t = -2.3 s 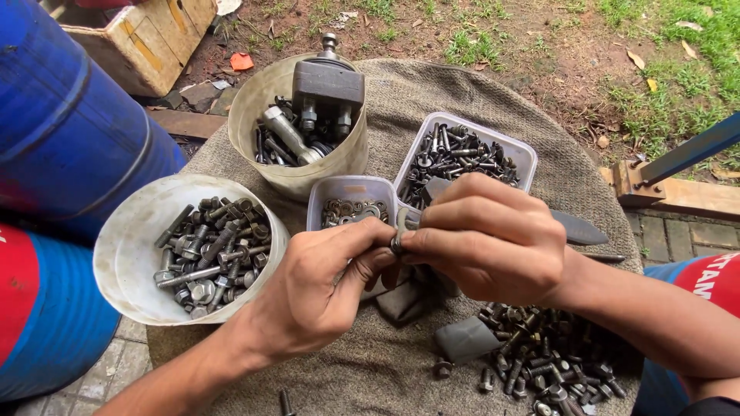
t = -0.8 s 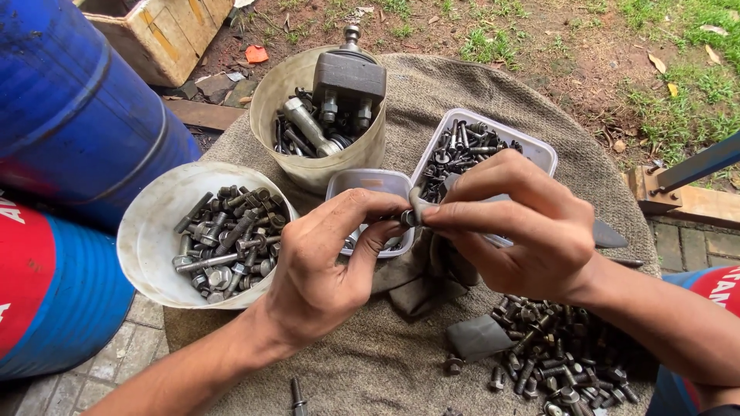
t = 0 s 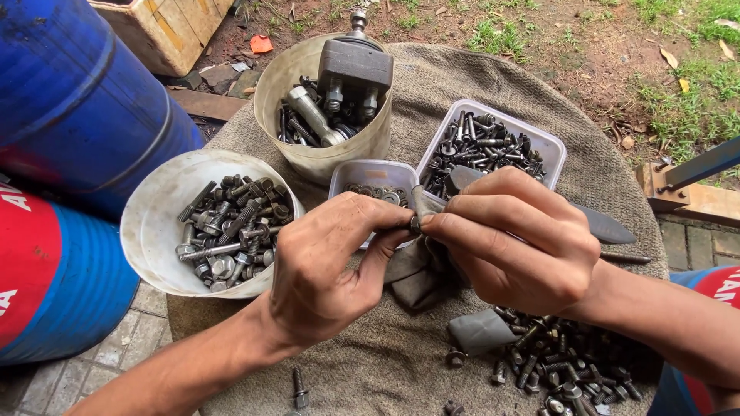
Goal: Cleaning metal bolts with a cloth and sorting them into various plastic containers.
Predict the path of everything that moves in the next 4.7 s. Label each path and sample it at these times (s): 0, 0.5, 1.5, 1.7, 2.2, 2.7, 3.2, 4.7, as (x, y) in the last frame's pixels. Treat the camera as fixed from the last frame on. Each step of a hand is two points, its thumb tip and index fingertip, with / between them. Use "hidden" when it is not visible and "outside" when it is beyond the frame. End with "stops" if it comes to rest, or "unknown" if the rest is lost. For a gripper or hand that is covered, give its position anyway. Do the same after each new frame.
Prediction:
grey-brown cleaning cloth: (421, 273) (420, 273) (436, 252) (436, 245) (432, 265) (433, 260) (427, 271) (438, 290)
long hex bolt: (298, 388) (298, 388) (298, 388) (296, 385) (368, 317) (424, 248) (399, 233) (418, 290)
left hand: (405, 227)/(410, 223) (403, 221)/(393, 204) (260, 249)/(232, 237) (260, 391)/(301, 370) (365, 324)/(354, 306) (411, 247)/(405, 236) (380, 225)/(403, 224) (386, 267)/(409, 270)
right hand: (446, 231)/(431, 218) (445, 229)/(426, 217) (456, 181)/(455, 177) (454, 188)/(451, 182) (432, 222)/(437, 214) (446, 240)/(429, 200) (413, 236)/(413, 219) (465, 267)/(444, 233)

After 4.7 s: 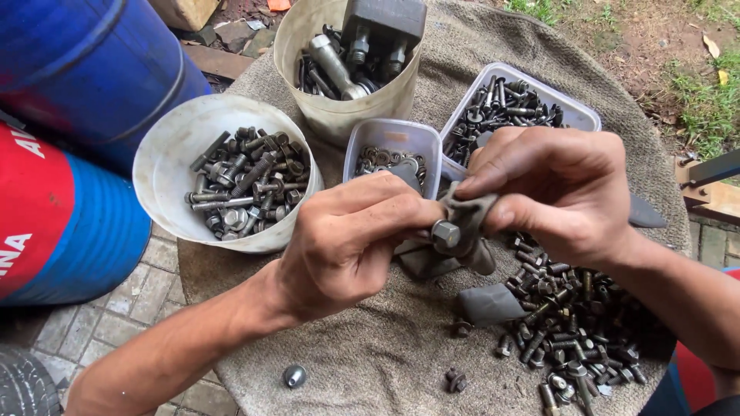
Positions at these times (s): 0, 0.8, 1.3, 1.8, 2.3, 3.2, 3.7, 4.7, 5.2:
grey-brown cleaning cloth: (460, 240) (452, 234) (447, 224) (447, 244) (480, 219) (468, 215) (456, 222) (464, 226) (467, 229)
shiny silver flange bolt: (294, 377) (294, 377) (302, 365) (383, 284) (470, 147) (453, 168) (448, 164) (461, 176) (465, 184)
left hand: (410, 211)/(434, 216) (268, 174)/(198, 91) (298, 374)/(291, 364) (383, 285)/(368, 288) (457, 160)/(465, 134) (441, 170)/(443, 161) (436, 165)/(442, 156) (447, 185)/(464, 188) (444, 186)/(464, 189)
right hand: (492, 218)/(472, 184) (475, 180)/(476, 161) (493, 193)/(472, 172) (487, 204)/(478, 180) (488, 177)/(502, 134) (499, 148)/(492, 137) (466, 179)/(469, 150) (477, 193)/(481, 175) (491, 226)/(494, 200)

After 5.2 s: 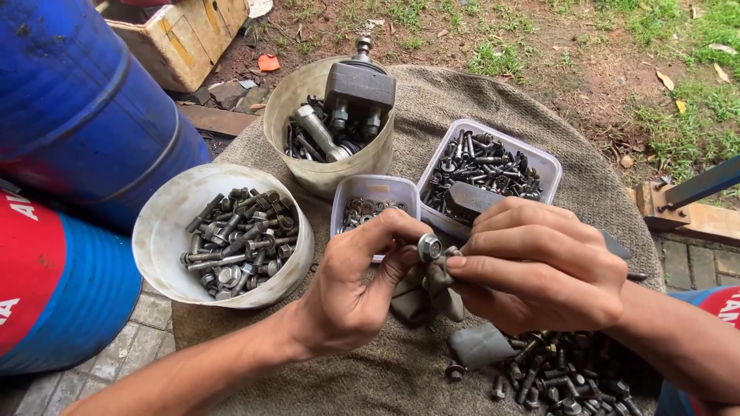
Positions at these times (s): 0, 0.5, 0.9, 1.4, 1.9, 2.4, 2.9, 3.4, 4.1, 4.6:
grey-brown cleaning cloth: (432, 289) (430, 290) (431, 296) (429, 302) (434, 289) (430, 284) (432, 283) (436, 300) (452, 275) (479, 269)
shiny silver flange bolt: (429, 246) (425, 244) (425, 253) (429, 267) (427, 247) (419, 235) (417, 234) (424, 264) (402, 251) hidden
left hand: (411, 248)/(429, 249) (406, 251)/(424, 241) (412, 255)/(428, 249) (424, 267)/(440, 272) (413, 250)/(428, 246) (407, 237)/(415, 234) (406, 237)/(413, 236) (401, 257)/(425, 254) (374, 248)/(410, 255) (258, 280)/(237, 262)
right hand: (453, 285)/(454, 260) (440, 263)/(437, 247) (437, 273)/(434, 250) (449, 289)/(436, 264) (449, 261)/(437, 248) (437, 244)/(444, 218) (440, 249)/(431, 231) (450, 287)/(437, 263) (498, 200)/(485, 200) (502, 189)/(475, 183)

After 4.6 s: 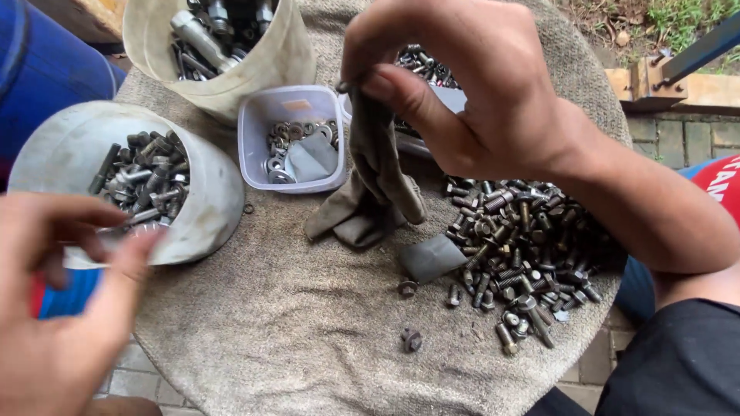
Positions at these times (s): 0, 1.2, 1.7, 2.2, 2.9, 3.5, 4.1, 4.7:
grey-brown cleaning cloth: (372, 179) (386, 151) (387, 141) (335, 161) (344, 173) (341, 190) (339, 197) (338, 201)
short hex bolt: hidden hidden (454, 284) (297, 125) (295, 129) (316, 125) (307, 129) (300, 140)
left hand: (155, 235)/(122, 219) (439, 287)/(459, 288) (456, 288)/(462, 274) (287, 127)/(279, 111) (291, 133)/(277, 115) (313, 135)/(302, 115) (298, 137)/(285, 135) (298, 144)/(293, 123)
right hand: (374, 64)/(353, 66) (366, 54)/(349, 46) (366, 47)/(354, 41) (373, 99)/(361, 8) (352, 126)/(347, 111) (349, 149)/(335, 82) (336, 133)/(335, 126) (339, 142)/(343, 125)

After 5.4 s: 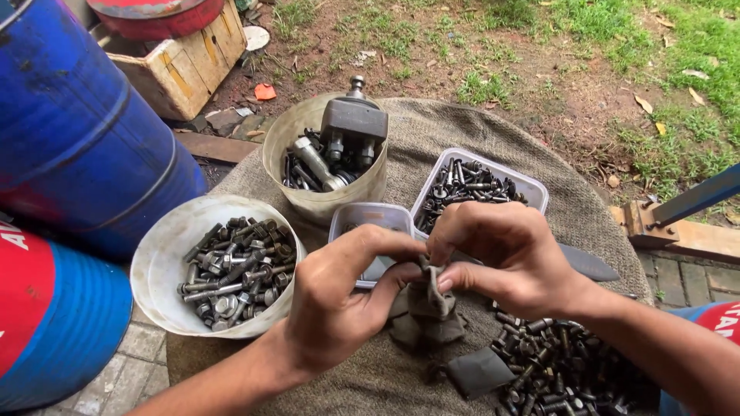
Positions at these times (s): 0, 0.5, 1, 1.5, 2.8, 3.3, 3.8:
grey-brown cleaning cloth: (430, 310) (436, 302) (440, 291) (421, 303) (424, 302) (422, 305) (421, 297)
short hex bolt: (423, 263) (421, 265) (417, 257) (412, 252) (413, 256) (409, 254) (405, 239)
left hand: (416, 261)/(420, 251) (421, 266)/(417, 260) (408, 258)/(403, 255) (406, 257)/(407, 253) (413, 275)/(409, 269) (408, 277)/(408, 269) (406, 254)/(401, 239)
right hand: (437, 282)/(443, 265) (448, 252)/(435, 255) (457, 241)/(437, 238) (431, 266)/(425, 242) (438, 260)/(440, 251) (429, 267)/(427, 248) (423, 253)/(415, 235)

